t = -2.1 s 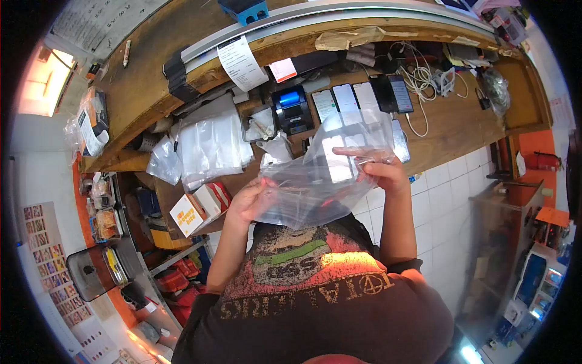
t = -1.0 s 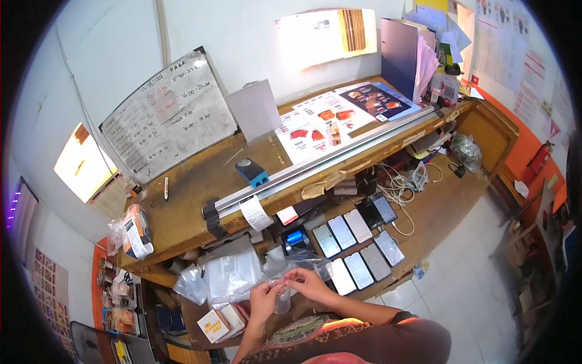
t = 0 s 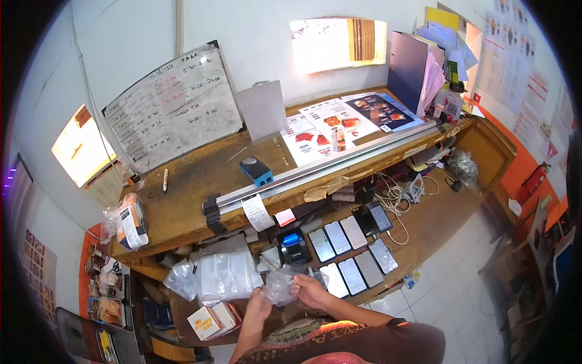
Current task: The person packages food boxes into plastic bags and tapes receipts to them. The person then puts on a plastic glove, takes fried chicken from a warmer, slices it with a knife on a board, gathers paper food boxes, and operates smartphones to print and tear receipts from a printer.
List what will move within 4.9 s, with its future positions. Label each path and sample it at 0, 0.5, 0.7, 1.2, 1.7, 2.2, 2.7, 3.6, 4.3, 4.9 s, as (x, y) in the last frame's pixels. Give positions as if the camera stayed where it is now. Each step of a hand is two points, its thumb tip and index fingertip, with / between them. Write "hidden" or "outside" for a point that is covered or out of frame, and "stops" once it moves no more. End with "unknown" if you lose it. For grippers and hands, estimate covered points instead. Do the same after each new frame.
clear plastic bag: (284, 285) (290, 287) (273, 287) (276, 284) (296, 297) (283, 272) (294, 280) (279, 262) (279, 293) (275, 288)
left hand: (268, 286)/(270, 284) (270, 293)/(266, 294) (254, 290)/(251, 294) (246, 275)/(242, 280) (282, 301)/(279, 297) (241, 273)/(238, 271) (262, 281)/(265, 286) (264, 267)/(263, 263) (274, 285)/(275, 275) (245, 276)/(248, 275)
right hand: (297, 277)/(296, 281) (299, 270)/(305, 266) (294, 288)/(298, 285) (296, 272)/(294, 269) (299, 277)/(296, 276) (324, 254)/(322, 253) (325, 253)/(335, 261) (293, 253)/(294, 244) (283, 266)/(285, 267) (293, 271)/(296, 263)

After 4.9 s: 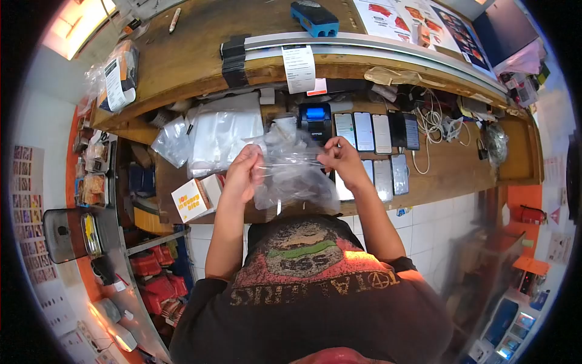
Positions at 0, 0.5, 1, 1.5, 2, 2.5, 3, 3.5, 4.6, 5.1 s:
clear plastic bag: (291, 175) (277, 171) (281, 163) (268, 182) (252, 165) (253, 179) (223, 235) (173, 223) (189, 212) (189, 212)
stack of paper food boxes: (197, 198) (197, 198) (197, 198) (197, 198) (197, 198) (197, 198) (197, 198) (190, 198) (223, 184) (267, 163)
left hand: (256, 151)/(260, 149) (254, 181)/(260, 175) (272, 205)/(248, 185) (248, 157)/(245, 148) (210, 186)/(207, 180) (224, 197)/(223, 206) (212, 252)/(201, 241) (187, 206)/(185, 201) (208, 196)/(208, 186) (199, 180)/(200, 167)
right hand: (319, 159)/(325, 149) (294, 158)/(286, 150) (329, 144)/(325, 138) (316, 139)/(305, 132) (333, 127)/(338, 133) (321, 148)/(329, 147) (261, 195)/(255, 174) (218, 212)/(208, 175) (250, 201)/(250, 163) (285, 182)/(293, 146)

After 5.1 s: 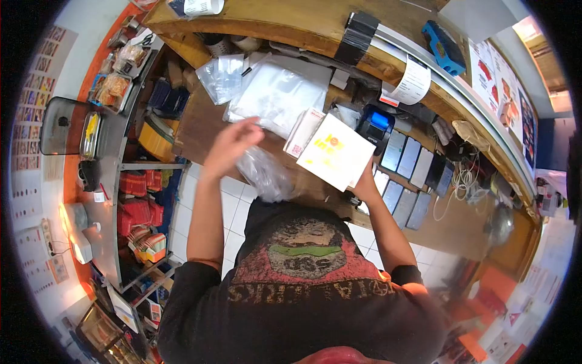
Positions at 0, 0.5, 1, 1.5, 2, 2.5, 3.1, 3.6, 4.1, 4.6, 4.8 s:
clear plastic bag: (266, 173) (260, 166) (221, 180) (237, 143) (250, 156) (248, 159) (241, 155) (231, 155) (199, 142) (215, 149) (224, 149)
stack of paper food boxes: (331, 150) (323, 157) (251, 166) (242, 166) (249, 165) (248, 164) (245, 161) (232, 151) (201, 138) (216, 152) (220, 152)
left hand: (257, 136)/(258, 120) (241, 159)/(242, 164) (225, 161)/(233, 163) (225, 166)/(222, 164) (220, 161)/(221, 163) (224, 174)/(217, 172) (222, 162)/(220, 161) (207, 164)/(206, 164) (187, 156)/(183, 149) (211, 161)/(188, 130) (215, 167)/(205, 134)
right hand: (335, 175)/(358, 144) (333, 182)/(353, 144) (274, 182)/(277, 142) (271, 179)/(272, 142) (290, 151)/(290, 146) (291, 158)/(296, 148) (281, 142)/(285, 140) (278, 156)/(279, 155) (260, 149)/(269, 141) (259, 167)/(238, 138) (245, 174)/(232, 143)

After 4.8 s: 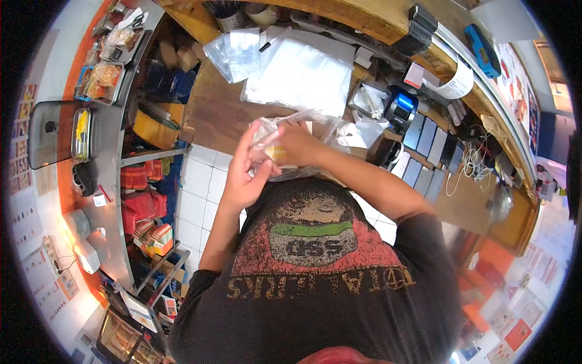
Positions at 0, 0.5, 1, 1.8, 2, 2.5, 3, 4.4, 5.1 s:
clear plastic bag: (286, 141) (290, 145) (301, 150) (300, 146) (298, 146) (299, 144) (297, 143) (259, 138) (269, 137)
stack of paper food boxes: (284, 146) (296, 146) (311, 149) (308, 146) (307, 146) (309, 145) (307, 145) (265, 138) (262, 135)
clear plastic gloves: (362, 133) (362, 133) (360, 129) (388, 132) (392, 170) (365, 137) (392, 151) hidden hidden
left hand: (266, 160)/(251, 122) (293, 170)/(295, 137) (268, 155)/(262, 131) (265, 147)/(260, 125) (264, 145)/(259, 124) (268, 147)/(262, 124) (264, 139)/(259, 120) (222, 145)/(219, 130) (247, 167)/(246, 149)
right hand: (283, 161)/(266, 127) (319, 184)/(321, 176) (374, 132)/(376, 133) (409, 134)/(412, 133) (402, 150)/(398, 148) (379, 139)/(381, 142) (416, 145)/(418, 146) (279, 161)/(268, 144) (306, 139)/(301, 132)

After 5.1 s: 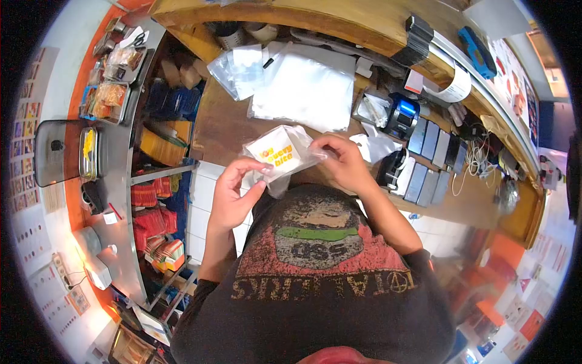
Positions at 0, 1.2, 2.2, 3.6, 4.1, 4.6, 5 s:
clear plastic bag: (282, 155) (285, 146) (283, 147) (293, 145) (294, 144) stops
stack of paper food boxes: (276, 153) (286, 152) (283, 149) (301, 146) stops
thin white zip tie: hidden hidden hidden hidden (388, 105) (342, 170) (321, 131)
left hand: (263, 184)/(261, 167) (279, 178)/(273, 151) (273, 161)/(273, 147) (296, 149)/(289, 131) (292, 148)/(289, 136) (302, 151)/(289, 142) (294, 153)/(288, 147)
right hand: (317, 154)/(312, 148) (297, 168)/(290, 134) (295, 154)/(290, 146) (372, 123)/(372, 114) (392, 105)/(392, 100) (344, 169)/(340, 157) (323, 136)/(320, 129)

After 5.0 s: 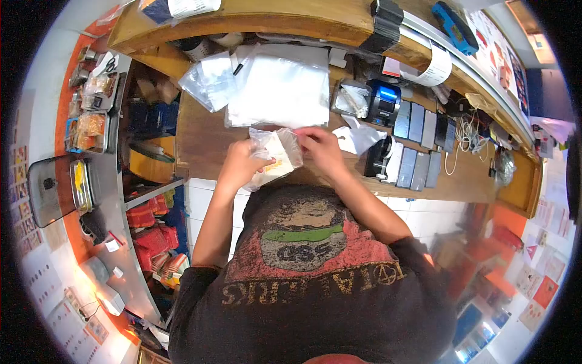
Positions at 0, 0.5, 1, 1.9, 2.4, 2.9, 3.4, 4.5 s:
clear plastic bag: (275, 155) (259, 154) (259, 151) (254, 154) (251, 154) (252, 155) (253, 152) (291, 164)
stack of paper food boxes: (276, 157) (265, 159) stops
thin white zip tie: (296, 135) (259, 152) (255, 157) (268, 152) (263, 157) (263, 156) (262, 157) hidden
left hand: (271, 162)/(265, 157) (263, 152)/(262, 147) (250, 170)/(251, 165) (259, 167)/(263, 161) (259, 163)/(259, 160) (259, 165)/(258, 162) (260, 163)/(260, 159) (366, 145)/(364, 119)
right hand: (299, 139)/(295, 132) (270, 164)/(258, 137) (261, 156)/(261, 146) (275, 150)/(269, 130) (270, 160)/(265, 145) (268, 156)/(266, 143) (266, 162)/(262, 148) (419, 92)/(431, 87)

